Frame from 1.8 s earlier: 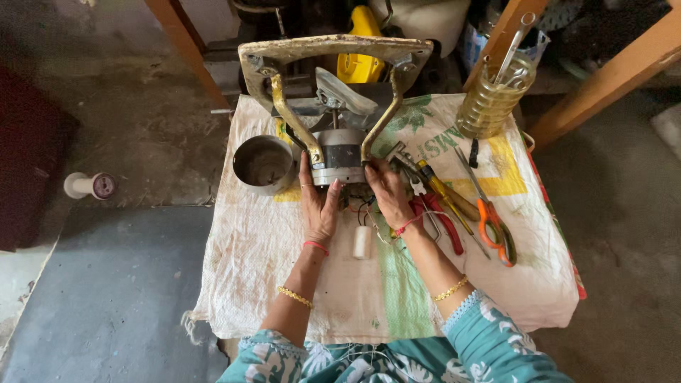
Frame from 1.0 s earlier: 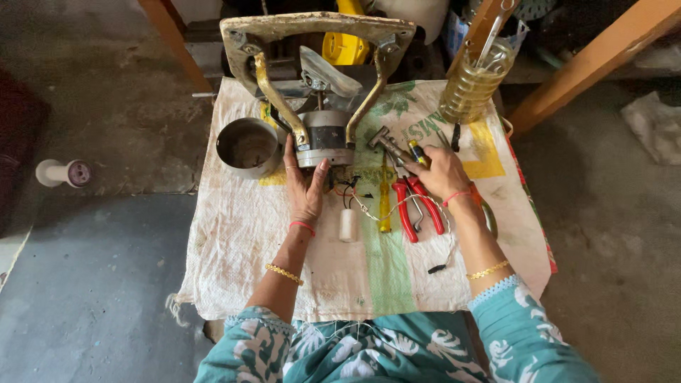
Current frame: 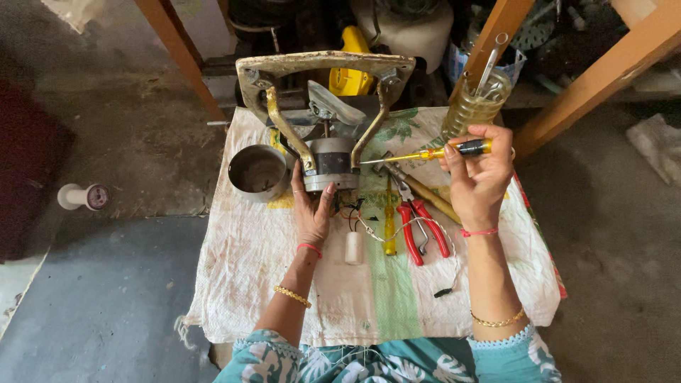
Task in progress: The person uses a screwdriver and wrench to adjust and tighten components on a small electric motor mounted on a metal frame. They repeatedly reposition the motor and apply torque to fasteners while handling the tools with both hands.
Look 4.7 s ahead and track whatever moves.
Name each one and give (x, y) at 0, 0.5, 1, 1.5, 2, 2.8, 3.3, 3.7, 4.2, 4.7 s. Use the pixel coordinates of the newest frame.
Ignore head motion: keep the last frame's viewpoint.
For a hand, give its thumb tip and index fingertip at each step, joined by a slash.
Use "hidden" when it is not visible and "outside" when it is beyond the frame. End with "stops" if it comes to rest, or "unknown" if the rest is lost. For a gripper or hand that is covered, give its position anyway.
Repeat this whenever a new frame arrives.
screwdriver with black and yellow handle: (432, 154) (428, 151) (427, 150) (427, 152) (423, 142) (419, 151) (423, 145) (430, 154) (425, 147) (414, 148)
right hand: (447, 146)/(472, 130) (450, 153)/(468, 141) (451, 140)/(461, 138) (451, 139)/(462, 139) (441, 125)/(454, 132) (522, 103)/(480, 134) (525, 98)/(487, 132) (526, 116)/(489, 139) (519, 111)/(486, 143) (518, 109)/(485, 140)

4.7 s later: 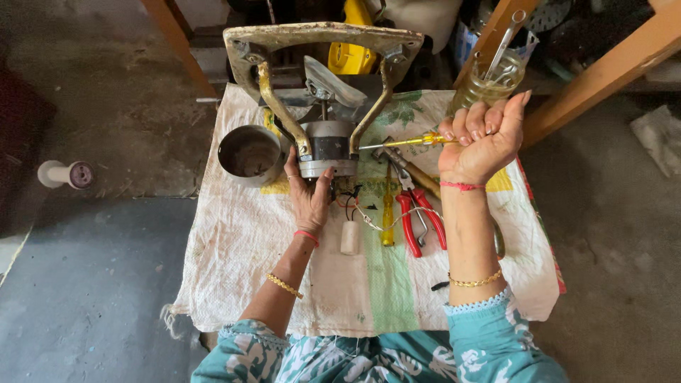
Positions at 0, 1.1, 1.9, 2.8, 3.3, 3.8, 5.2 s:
screwdriver with black and yellow handle: (429, 139) (428, 199) (432, 213) stops
silver double-ended ring wrench: hidden hidden hidden hidden (396, 141) (423, 157) (393, 164)
hammer with wooden handle: (422, 179) (422, 179) (422, 179) (422, 179) (415, 169) (471, 126) (424, 256)
screwdriver with translucent yellow handle: (387, 215) (387, 215) (380, 196) (374, 231) stops
right hand: (534, 96)/(495, 128) (452, 166)/(462, 161) (382, 205)/(394, 180) (400, 148)/(401, 147) (391, 141)/(409, 137) (431, 106)/(432, 103) (397, 162)/(405, 171)

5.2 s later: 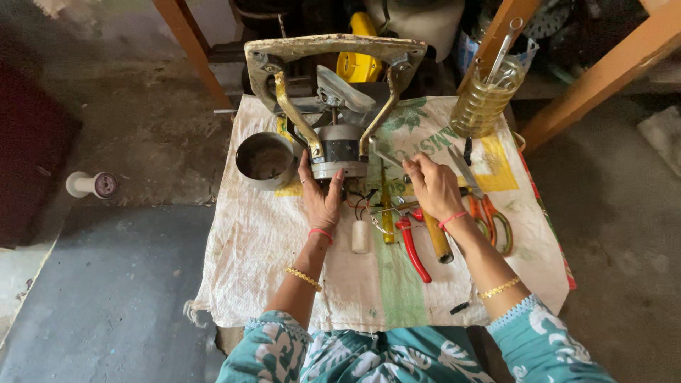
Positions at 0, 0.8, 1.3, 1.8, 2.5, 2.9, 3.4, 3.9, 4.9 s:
silver double-ended ring wrench: (402, 165) (364, 164) (332, 197) (284, 191) (282, 189) (288, 190) (300, 193) (348, 195) (281, 181)
left hand: (341, 170)/(308, 150) (348, 174)/(307, 152) (336, 192)/(336, 195) (295, 173)/(293, 158) (292, 176)/(286, 168) (299, 177)/(292, 168) (305, 176)/(301, 167) (329, 178)/(339, 174) (290, 163)/(282, 193)
right hand: (406, 163)/(414, 172) (376, 171)/(375, 163) (340, 208)/(344, 205) (385, 188)/(389, 184) stops

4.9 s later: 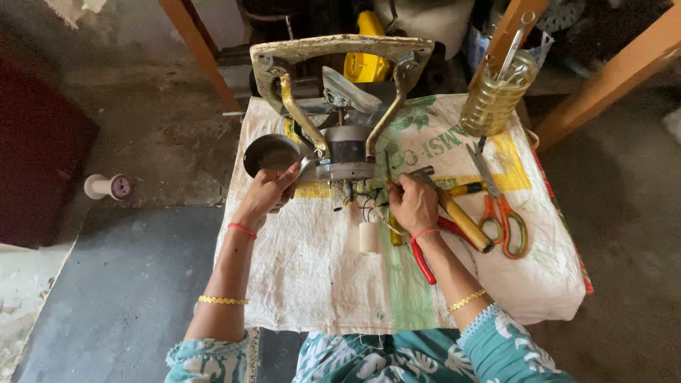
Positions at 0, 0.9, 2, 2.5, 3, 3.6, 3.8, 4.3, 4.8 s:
silver double-ended ring wrench: (286, 183) (286, 183) (293, 187) (292, 185) (283, 168) (348, 200) (356, 193) (373, 171) (355, 111)
left hand: (295, 165)/(287, 195) (296, 167)/(293, 189) (298, 171)/(299, 205) (297, 168)/(295, 198) (295, 159)/(288, 185) (327, 174)/(345, 179) (334, 171)/(346, 170) (345, 160)/(355, 162) (340, 131)/(324, 105)
right hand: (390, 186)/(396, 188) (390, 187)/(396, 189) (390, 186)/(396, 188) (391, 186)/(396, 187) (390, 185)/(395, 187) (392, 187)/(397, 187) (392, 188)/(397, 188) (431, 160)/(397, 175) (385, 48)/(378, 70)

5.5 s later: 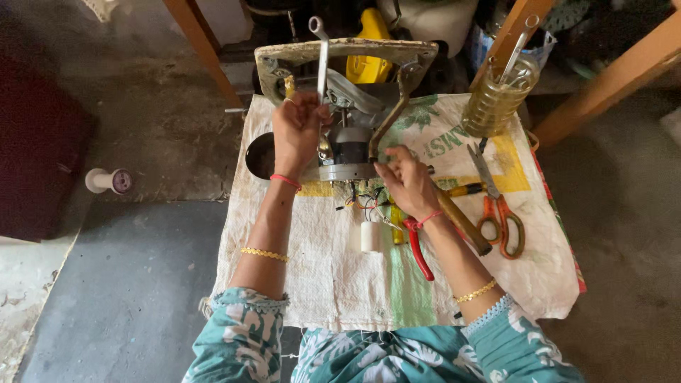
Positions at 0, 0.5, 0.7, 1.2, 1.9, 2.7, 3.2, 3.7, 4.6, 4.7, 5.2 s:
silver double-ended ring wrench: (322, 81) (316, 82) (328, 77) (367, 74) (370, 131) (372, 153) (367, 164) (355, 196) (470, 168) (479, 154) (479, 154)
round metal cup: (265, 157) (265, 157) (265, 157) (265, 157) (265, 157) (270, 166) (262, 179) stops
left hand: (327, 108)/(324, 103) (316, 106)/(311, 92) (323, 104)/(318, 92) (345, 121)/(356, 96) (356, 174)/(387, 149) (279, 188)/(282, 183) (310, 174)/(294, 160) (320, 167)/(302, 154) (320, 143)/(313, 144) (323, 139)/(322, 138) (342, 139)/(323, 129)
right hand: (378, 167)/(387, 154) (388, 188)/(391, 183) (390, 190)/(392, 184) (387, 190)/(393, 185) (399, 164)/(402, 147) (394, 181)/(382, 178) (378, 195)/(377, 189) (365, 222)/(362, 210) (472, 172)/(487, 159) (437, 145)/(445, 131) (391, 105)/(392, 99)

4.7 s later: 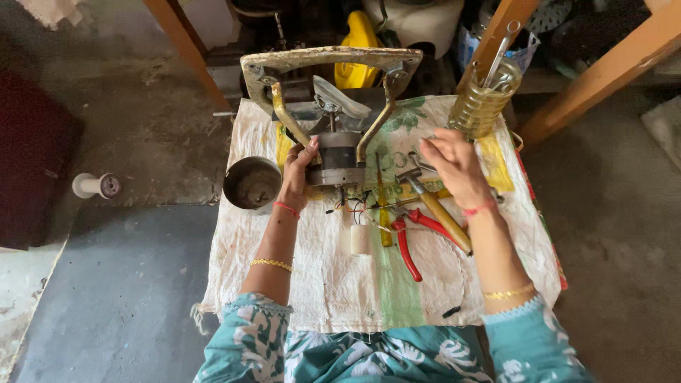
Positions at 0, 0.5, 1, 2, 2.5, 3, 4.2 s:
electric fan motor on metal frame: (334, 134) (334, 136) (338, 139) (344, 154) (335, 151) stops
silver double-ended ring wrench: (435, 169) (435, 169) (435, 169) (435, 169) (444, 173) (429, 187) (383, 225)
left hand: (313, 143)/(313, 141) (331, 143)/(313, 132) (328, 149)/(317, 131) (320, 164)/(326, 153) (301, 167)/(305, 158) (301, 168)/(307, 158) (302, 164)/(309, 154)
right hand: (425, 149)/(433, 134) (379, 109)/(381, 102) (373, 105)/(377, 89) (394, 157)/(392, 129) (449, 167)/(457, 153) (438, 174)/(439, 170) (375, 193)/(385, 204)

